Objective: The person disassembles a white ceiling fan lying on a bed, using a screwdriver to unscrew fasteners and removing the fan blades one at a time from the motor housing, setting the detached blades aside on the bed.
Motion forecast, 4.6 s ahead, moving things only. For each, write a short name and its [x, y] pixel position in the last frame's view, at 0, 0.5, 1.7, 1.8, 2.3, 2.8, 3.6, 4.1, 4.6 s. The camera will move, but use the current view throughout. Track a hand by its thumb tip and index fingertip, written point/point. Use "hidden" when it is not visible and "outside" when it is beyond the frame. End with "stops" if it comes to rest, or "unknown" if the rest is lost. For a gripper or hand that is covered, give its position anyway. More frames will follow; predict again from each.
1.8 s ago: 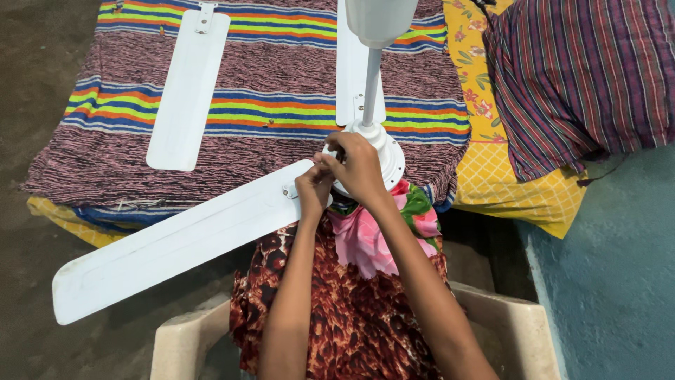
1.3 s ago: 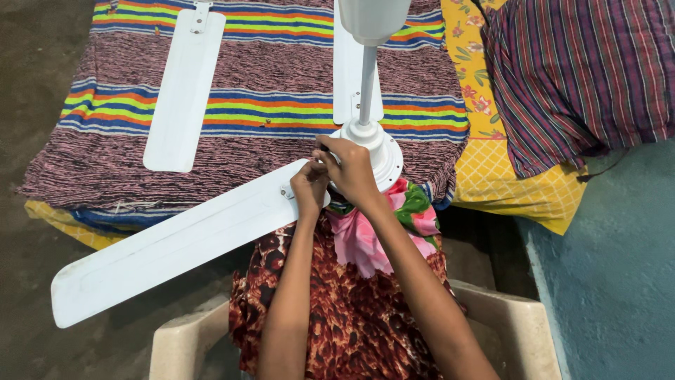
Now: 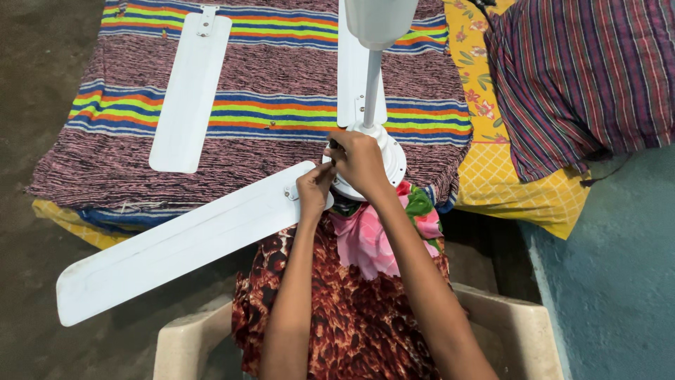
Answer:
dark-handled screwdriver: [333, 154] [339, 152] [377, 181] stops
left hand: [336, 169]/[334, 161] [338, 170]/[335, 164] [338, 179]/[334, 180] [337, 179]/[334, 179] [339, 183]/[337, 175] [342, 185]/[330, 180] [331, 177]/[321, 167] [325, 172]/[325, 169] [325, 175]/[324, 169]
right hand: [328, 152]/[332, 140] [326, 152]/[334, 139] [400, 173]/[400, 175] stops

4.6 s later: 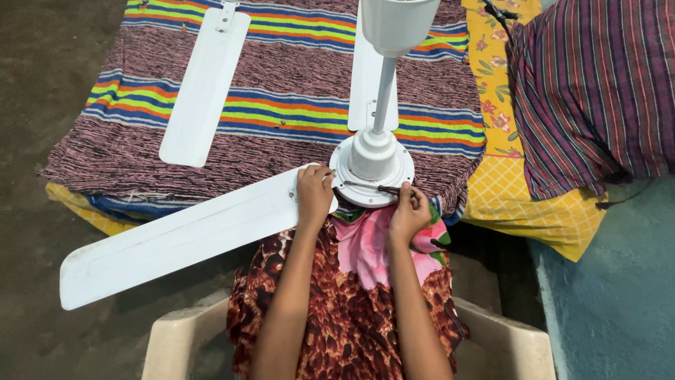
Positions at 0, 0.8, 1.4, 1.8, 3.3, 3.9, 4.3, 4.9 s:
dark-handled screwdriver: [382, 188] [382, 188] [380, 190] [377, 192] [374, 190] [378, 181] [353, 155] [350, 153]
small metal screw: hidden hidden [303, 146] [282, 127] stops
left hand: [331, 177]/[330, 171] [333, 180]/[336, 177] [313, 141]/[312, 139] [289, 130]/[284, 130] [321, 175]/[319, 171] [342, 192]/[332, 171] [345, 190]/[335, 170] [348, 191]/[336, 170]
right hand: [407, 184]/[406, 188] [408, 183]/[406, 188] [405, 184]/[405, 188] [403, 184]/[403, 189] [399, 178]/[399, 184] [396, 177]/[403, 173] [355, 143]/[363, 135] [349, 142]/[355, 135]

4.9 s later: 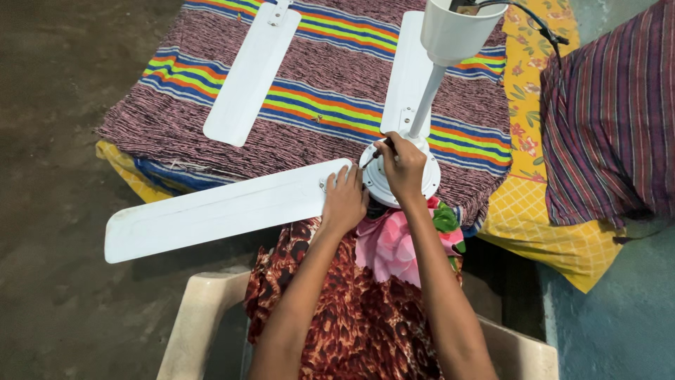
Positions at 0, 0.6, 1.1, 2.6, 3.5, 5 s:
dark-handled screwdriver: [378, 152] [377, 151] [376, 152] [369, 147] [361, 145] [357, 143]
left hand: [366, 191]/[358, 168] [365, 190]/[357, 168] [363, 190]/[356, 168] [363, 139]/[367, 127] [370, 148]/[371, 139] [367, 141]/[358, 144]
right hand: [378, 142]/[385, 136] [379, 139]/[386, 132] [376, 138]/[385, 132] [373, 136]/[369, 129] [370, 140]/[365, 132] [367, 131]/[365, 126]

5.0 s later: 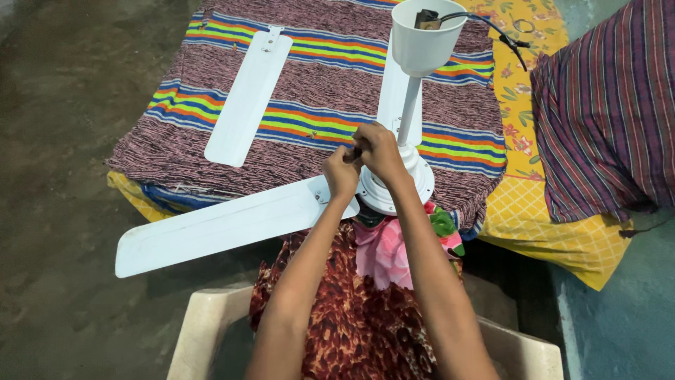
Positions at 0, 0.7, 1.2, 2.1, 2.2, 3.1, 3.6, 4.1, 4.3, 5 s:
left hand: [364, 152]/[356, 156] [366, 145]/[370, 140] [365, 144]/[368, 137] [373, 148]/[374, 139] [371, 147]/[377, 140] [369, 145]/[373, 138] [371, 147]/[372, 135] [372, 147]/[358, 151] [371, 147]/[355, 151] [362, 146]/[367, 134]
right hand: [363, 143]/[360, 138] [363, 140]/[363, 136] [368, 143]/[370, 135] [374, 143]/[375, 138] [372, 143]/[373, 138] [366, 139]/[369, 132] [366, 134]/[374, 138] [365, 137]/[364, 133] [364, 141]/[359, 134] [358, 150]/[356, 132]

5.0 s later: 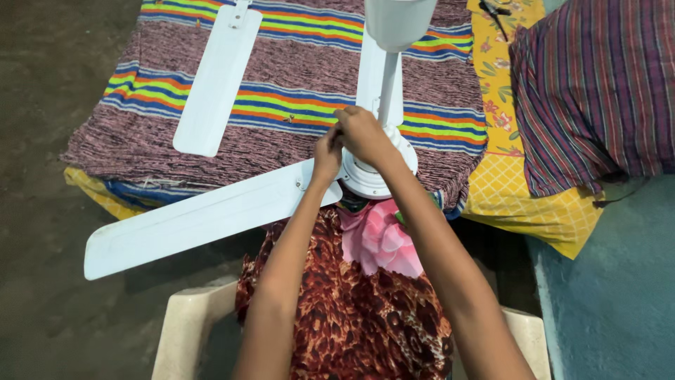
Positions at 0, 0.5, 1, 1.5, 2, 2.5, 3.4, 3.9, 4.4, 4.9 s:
dark-handled screwdriver: [340, 136] [334, 138] [336, 143] [325, 139] [334, 143] [343, 146] stops
left hand: [343, 130]/[347, 117] [340, 130]/[338, 121] [343, 139]/[340, 142] [332, 142]/[332, 147] [339, 148]/[341, 146] [347, 153]/[343, 152] [349, 150]/[348, 146] [344, 150]/[348, 145] [335, 156]/[343, 150] [337, 154]/[342, 150]
right hand: [340, 134]/[336, 115] [335, 125]/[331, 117] [333, 132]/[329, 125] [322, 132]/[320, 119] [334, 125]/[332, 121] [339, 125]/[338, 121] [340, 130]/[338, 123] [337, 127]/[349, 117] [330, 128]/[344, 130] [339, 137]/[344, 130]

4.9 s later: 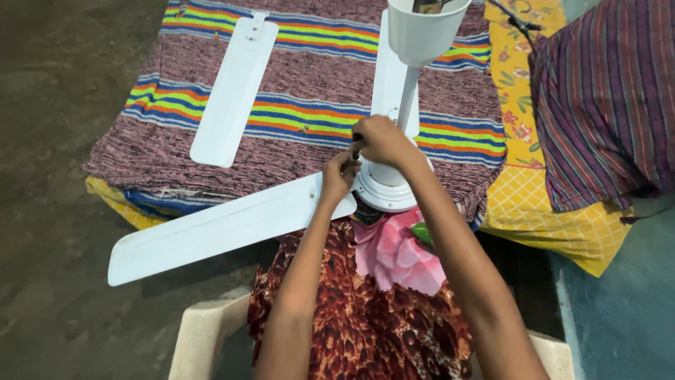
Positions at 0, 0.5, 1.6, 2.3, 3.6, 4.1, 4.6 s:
right hand: [354, 148]/[358, 141] [338, 142]/[353, 142] [364, 148]/[362, 146] [345, 143]/[348, 143] [332, 134]/[344, 137] [344, 107]/[344, 137] [334, 122]/[340, 137]

